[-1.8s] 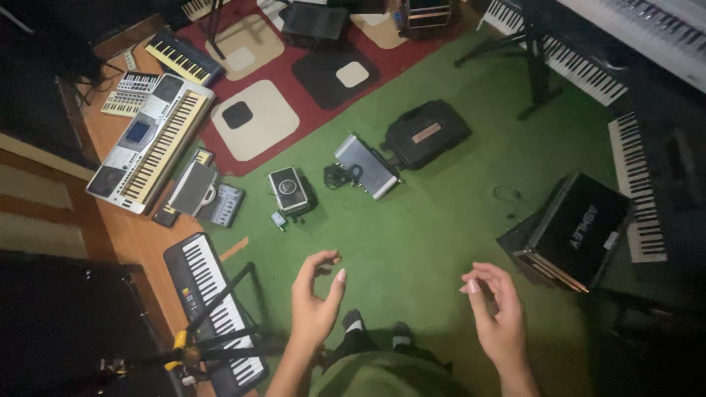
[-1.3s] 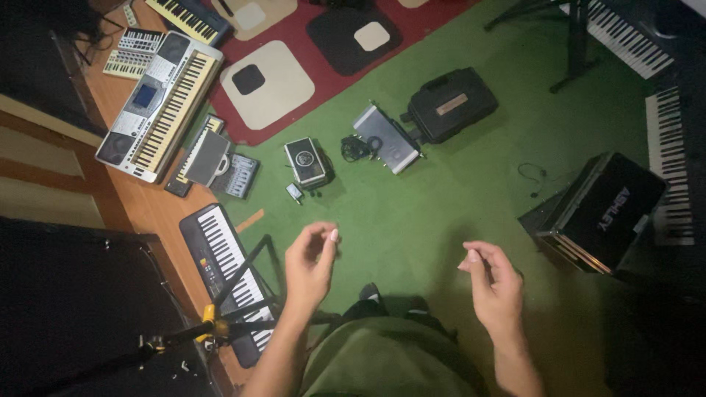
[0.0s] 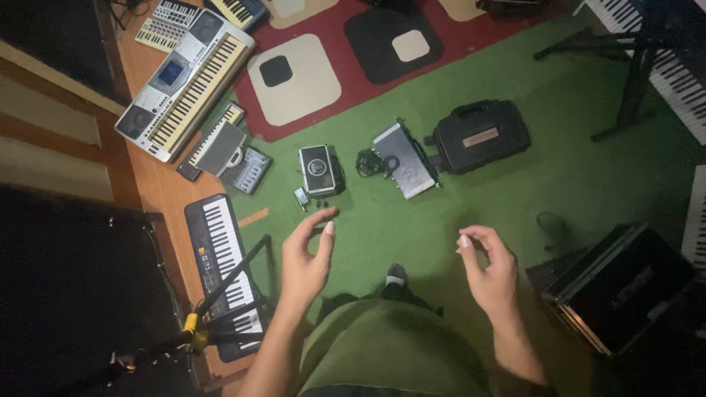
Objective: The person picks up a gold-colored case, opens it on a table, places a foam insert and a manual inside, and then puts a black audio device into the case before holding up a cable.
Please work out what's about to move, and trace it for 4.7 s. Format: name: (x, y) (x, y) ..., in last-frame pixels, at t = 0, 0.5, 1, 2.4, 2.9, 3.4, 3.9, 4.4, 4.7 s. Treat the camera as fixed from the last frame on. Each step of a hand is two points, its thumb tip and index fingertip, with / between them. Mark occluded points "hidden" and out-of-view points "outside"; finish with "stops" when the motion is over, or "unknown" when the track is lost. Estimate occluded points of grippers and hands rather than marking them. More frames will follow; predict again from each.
left hand: (330, 227)/(331, 210) (339, 193)/(338, 180) (335, 123)/(337, 113) (335, 79)/(337, 60) (362, 99)/(366, 81) (377, 108)/(382, 94) (392, 127)/(392, 120) (384, 139)/(381, 132) (387, 139)/(383, 133)
right hand: (463, 239)/(465, 232) (463, 205)/(465, 196) (445, 157)/(449, 152) (426, 139)/(433, 133) (434, 156)/(437, 160) (435, 170)/(437, 177) (430, 179)/(438, 186) (429, 191)/(424, 199) (431, 190)/(424, 198)

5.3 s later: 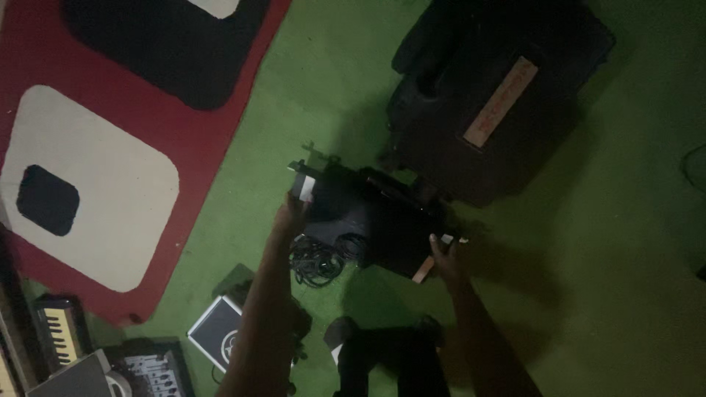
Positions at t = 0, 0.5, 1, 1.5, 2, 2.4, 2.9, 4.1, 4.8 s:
black rack audio device: (373, 224) (376, 237) (374, 357) outside outside hidden hidden outside outside
left hand: (312, 200)/(297, 194) (295, 208)/(289, 195) (197, 342)/(202, 300) outside unknown
right hand: (430, 230)/(451, 232) (454, 231)/(464, 235) (521, 348)/(530, 297) outside/(587, 322) outside outside unknown

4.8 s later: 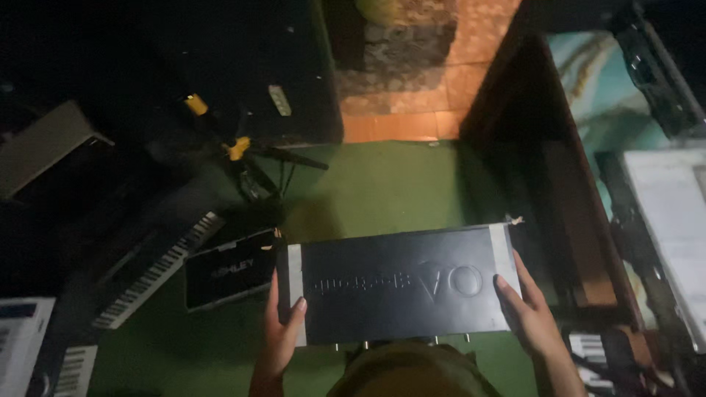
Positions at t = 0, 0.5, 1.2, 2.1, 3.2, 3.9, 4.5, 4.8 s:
black rack audio device: (399, 285) (411, 276) (513, 239) (568, 155) (614, 106) (686, 152) (680, 162) (676, 161)
left hand: (303, 301)/(280, 268) (315, 265)/(297, 234) (411, 223)/(385, 195) (473, 117)/(459, 89) (544, 40)/(556, 6) (645, 62)/(664, 37) (651, 73)/(661, 50) (640, 77)/(649, 50)
right hand: (500, 281)/(512, 254) (517, 299)/(533, 275) (632, 266)/(650, 241) (681, 193)/(696, 184) outside outside outside outside

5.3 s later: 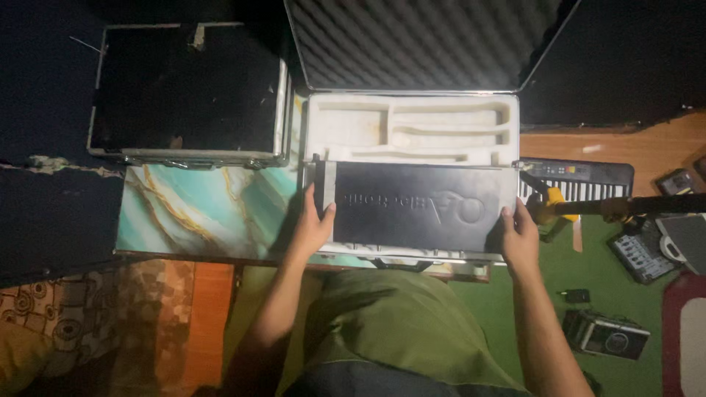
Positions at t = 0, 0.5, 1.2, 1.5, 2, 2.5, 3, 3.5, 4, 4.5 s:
black rack audio device: (416, 207) (411, 204) (412, 203) (411, 203) (410, 205) (408, 205) (404, 201) stops
left hand: (334, 204)/(310, 180) (331, 202)/(310, 181) (332, 204)/(310, 182) (331, 205)/(310, 184) (333, 208)/(309, 184) (336, 204)/(311, 184) (341, 206)/(310, 185) (340, 208)/(312, 185) (384, 208)/(376, 177) (356, 199)/(344, 170)
right hand: (505, 210)/(514, 198) (494, 206)/(502, 195) (481, 201)/(501, 194) (481, 200)/(502, 193) (481, 201)/(502, 194) (478, 201)/(503, 191) (468, 199)/(492, 184) (458, 200)/(489, 181) (395, 208)/(405, 177) (442, 202)/(461, 175)

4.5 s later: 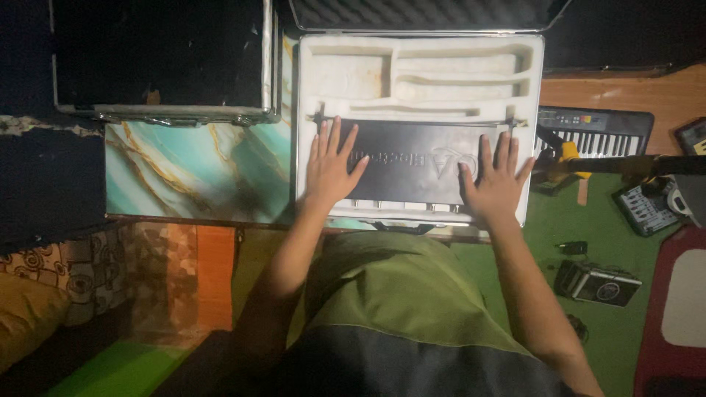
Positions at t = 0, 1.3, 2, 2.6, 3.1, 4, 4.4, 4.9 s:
black rack audio device: (415, 163) (418, 146) (417, 143) (417, 144) (417, 144) (421, 152) stops
left hand: (366, 159)/(354, 124) (367, 171)/(348, 137) (368, 179)/(349, 146) (366, 179)/(351, 145) (365, 179)/(349, 146) (388, 172)/(379, 134) (386, 170)/(375, 131) (385, 168)/(372, 130)
right hand: (463, 167)/(486, 136) (448, 189)/(464, 159) (443, 187)/(459, 156) (441, 189)/(458, 156) (441, 190)/(457, 159) (446, 177)/(464, 142) (446, 177)/(466, 142) (455, 176)/(472, 144)

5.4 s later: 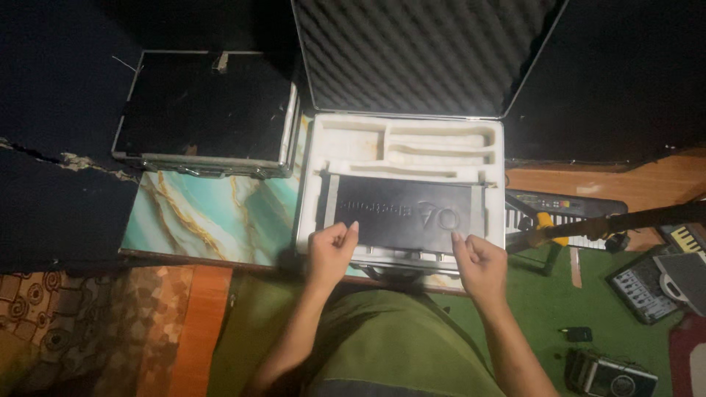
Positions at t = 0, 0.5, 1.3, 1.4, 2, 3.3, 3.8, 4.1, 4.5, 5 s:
left hand: (355, 226)/(342, 248) (345, 230)/(345, 197) (374, 265)/(368, 261) (398, 294)/(396, 290) outside outside outside outside outside outside
right hand: (457, 238)/(474, 262) (438, 260)/(444, 235) (432, 361)/(431, 359) outside outside outside outside outside outside outside

